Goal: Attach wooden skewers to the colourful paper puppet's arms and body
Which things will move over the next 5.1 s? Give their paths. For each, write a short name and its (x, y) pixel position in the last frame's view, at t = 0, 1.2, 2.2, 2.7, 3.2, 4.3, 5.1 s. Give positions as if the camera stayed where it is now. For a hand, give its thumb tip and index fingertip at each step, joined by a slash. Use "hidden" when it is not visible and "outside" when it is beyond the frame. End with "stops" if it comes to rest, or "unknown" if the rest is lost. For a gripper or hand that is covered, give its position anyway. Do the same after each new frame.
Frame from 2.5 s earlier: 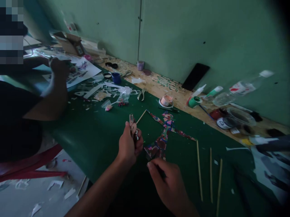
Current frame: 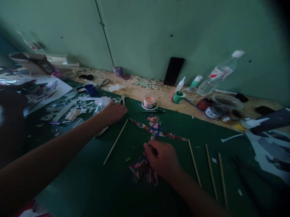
silver metal hole punch: (101, 131) (101, 131) (101, 131) (101, 131) (101, 131) (122, 169) (119, 172)
left hand: (120, 111)/(124, 114) (116, 114)/(117, 117) (117, 126)/(118, 123) (101, 151)/(112, 144) (102, 139)/(99, 129) (133, 183)/(131, 188) (127, 184)/(122, 195)
right hand: (146, 145)/(148, 153) (147, 144)/(147, 150) (145, 148)/(146, 153) (133, 166)/(133, 158) (134, 189)/(132, 177) (141, 204)/(141, 193) (140, 173)/(138, 170)

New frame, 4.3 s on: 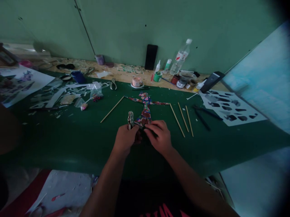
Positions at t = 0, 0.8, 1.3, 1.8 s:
silver metal hole punch: (130, 120) (130, 118) (131, 129) (131, 130)
left hand: (139, 126)/(139, 130) (137, 124)/(135, 131) (129, 131)/(134, 138) (129, 131)/(133, 140)
right hand: (148, 130)/(146, 129) (143, 118)/(141, 120) (139, 118)/(138, 120) (139, 121)/(137, 124)

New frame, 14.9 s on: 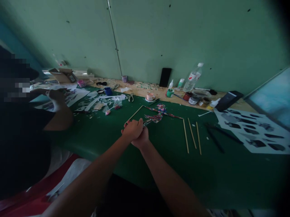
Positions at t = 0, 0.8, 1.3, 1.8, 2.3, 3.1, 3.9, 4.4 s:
colourful paper puppet with attached skewers: (158, 116) (158, 116) (162, 109) (159, 99) (162, 98) (160, 99) (159, 101) (161, 103)
silver metal hole punch: (145, 124) (141, 126) (140, 126) (147, 111) (154, 107) (155, 108) (155, 111) (155, 113)
left hand: (143, 119)/(142, 131) (145, 119)/(144, 130) (140, 121)/(141, 129) (147, 103)/(149, 113) (152, 100)/(152, 108) (150, 102)/(152, 110) (150, 103)/(150, 111) (151, 107)/(151, 110)
right hand: (139, 121)/(132, 121) (149, 122)/(145, 123) (158, 110)/(157, 114) (155, 103)/(153, 102) (159, 102)/(159, 102) (159, 104)/(160, 102) (159, 105)/(160, 102) (157, 106)/(156, 104)

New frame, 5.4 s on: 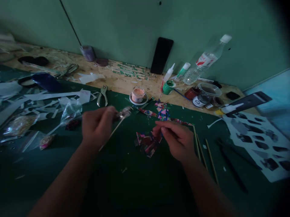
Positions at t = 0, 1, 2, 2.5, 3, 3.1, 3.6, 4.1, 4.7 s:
silver metal hole punch: (121, 115) (102, 110) stops
left hand: (110, 108)/(114, 120) (124, 122)/(121, 118) (118, 124)/(119, 116) outside/(95, 214) outside/(123, 193) (124, 209)/(119, 181) (129, 176)/(127, 170) (142, 185)/(141, 173) (141, 146)/(136, 153)
right hand: (163, 130)/(154, 124) (175, 131)/(171, 127) unknown

